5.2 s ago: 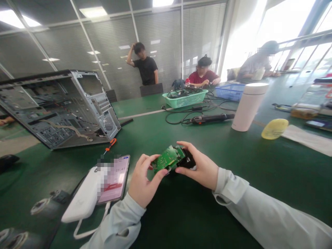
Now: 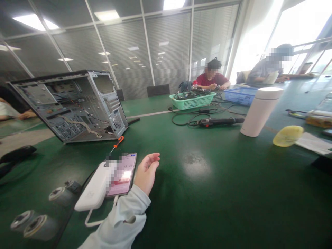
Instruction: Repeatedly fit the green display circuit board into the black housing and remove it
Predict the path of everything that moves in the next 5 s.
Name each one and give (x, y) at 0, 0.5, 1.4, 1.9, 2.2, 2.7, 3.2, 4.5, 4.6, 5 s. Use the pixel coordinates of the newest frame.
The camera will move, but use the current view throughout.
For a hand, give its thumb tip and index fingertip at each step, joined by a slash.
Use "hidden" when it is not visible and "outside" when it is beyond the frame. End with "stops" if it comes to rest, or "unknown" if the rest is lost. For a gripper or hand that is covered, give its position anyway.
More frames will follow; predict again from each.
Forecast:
green display circuit board: hidden hidden (176, 162) hidden hidden hidden (180, 163) (169, 155) (167, 156) (161, 158)
black plastic housing: hidden hidden (177, 167) (181, 171) (186, 160) (183, 164) (183, 166) (187, 164) (186, 165) (189, 164)
left hand: (158, 162)/(158, 155) (157, 162)/(159, 156) (174, 170)/(168, 153) (162, 157)/(170, 174) (161, 155)/(170, 161) (164, 158)/(163, 150) (172, 168)/(170, 161) (168, 162)/(165, 155) unknown

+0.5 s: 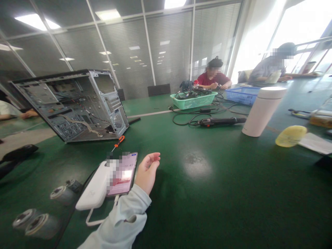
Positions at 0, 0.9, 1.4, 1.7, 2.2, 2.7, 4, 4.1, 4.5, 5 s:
green display circuit board: hidden (177, 162) hidden hidden hidden (181, 163) (170, 155) (168, 155) (162, 158) (160, 157)
black plastic housing: hidden (178, 167) (182, 171) (187, 160) (184, 164) (184, 166) (188, 164) (187, 165) (190, 164) (191, 161)
left hand: (158, 162)/(159, 155) (175, 170)/(169, 153) (163, 157)/(171, 174) (162, 154)/(171, 161) (165, 158)/(164, 149) (173, 168)/(171, 160) (169, 162)/(166, 154) unknown

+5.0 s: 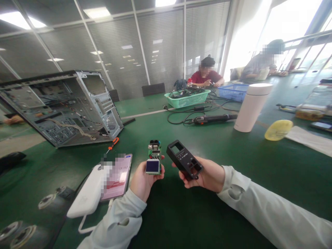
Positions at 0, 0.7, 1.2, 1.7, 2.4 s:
green display circuit board: (154, 158) (154, 157) (157, 157) (161, 152) (170, 173)
black plastic housing: (184, 160) (197, 151) hidden hidden hidden
left hand: (151, 161)/(163, 158) (149, 159)/(160, 156) (151, 163)/(162, 156) (157, 158)/(161, 156) (170, 179)/(173, 165)
right hand: (187, 156)/(174, 168) (199, 155)/(196, 143) unknown

